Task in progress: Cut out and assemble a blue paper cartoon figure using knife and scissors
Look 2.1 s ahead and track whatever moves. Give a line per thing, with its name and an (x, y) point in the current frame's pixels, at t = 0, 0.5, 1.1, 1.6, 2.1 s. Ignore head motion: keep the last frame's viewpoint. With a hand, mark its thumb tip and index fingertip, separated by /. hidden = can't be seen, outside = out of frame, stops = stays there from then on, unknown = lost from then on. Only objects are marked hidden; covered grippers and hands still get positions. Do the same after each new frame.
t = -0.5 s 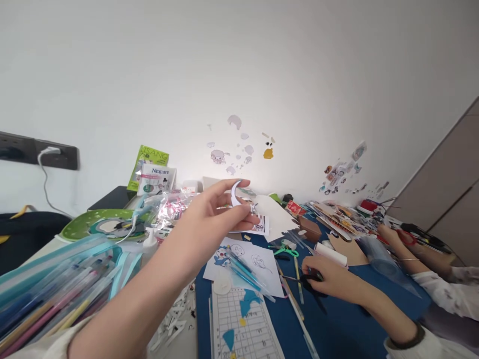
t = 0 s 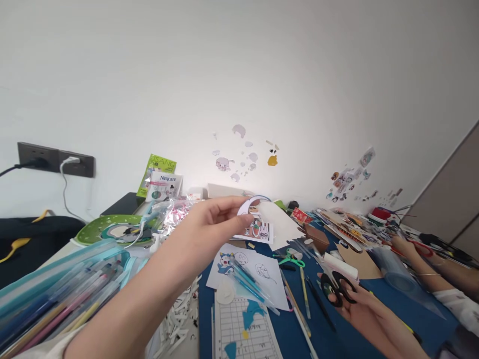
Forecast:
black-handled scissors: (335, 284) (295, 221) (304, 205) (299, 225) (276, 243)
curved blue-and-white paper cutout: (251, 201) (244, 193) (248, 186) (258, 187) (261, 187)
left hand: (262, 210)/(269, 206) (241, 198)/(242, 187) (237, 199)/(246, 190) (248, 208)/(260, 195) (249, 210)/(264, 192)
right hand: (343, 284)/(339, 283) (317, 236)/(313, 236) (315, 210)/(303, 216) (307, 242)/(282, 212) (289, 277)/(264, 249)

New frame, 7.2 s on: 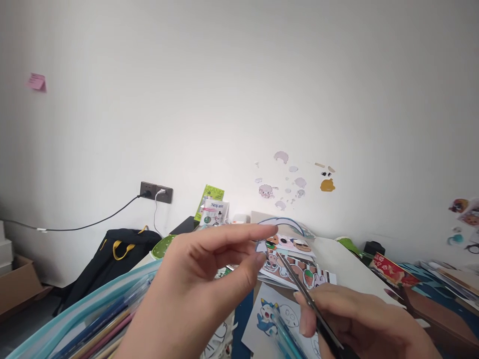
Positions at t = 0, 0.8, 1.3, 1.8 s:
black-handled scissors: hidden (372, 305) (345, 301) (358, 312)
curved blue-and-white paper cutout: (278, 221) (261, 265) (262, 255) (296, 270)
left hand: (271, 248)/(278, 229) (299, 267)/(281, 243) (303, 263)/(292, 257) (294, 295)/(272, 223)

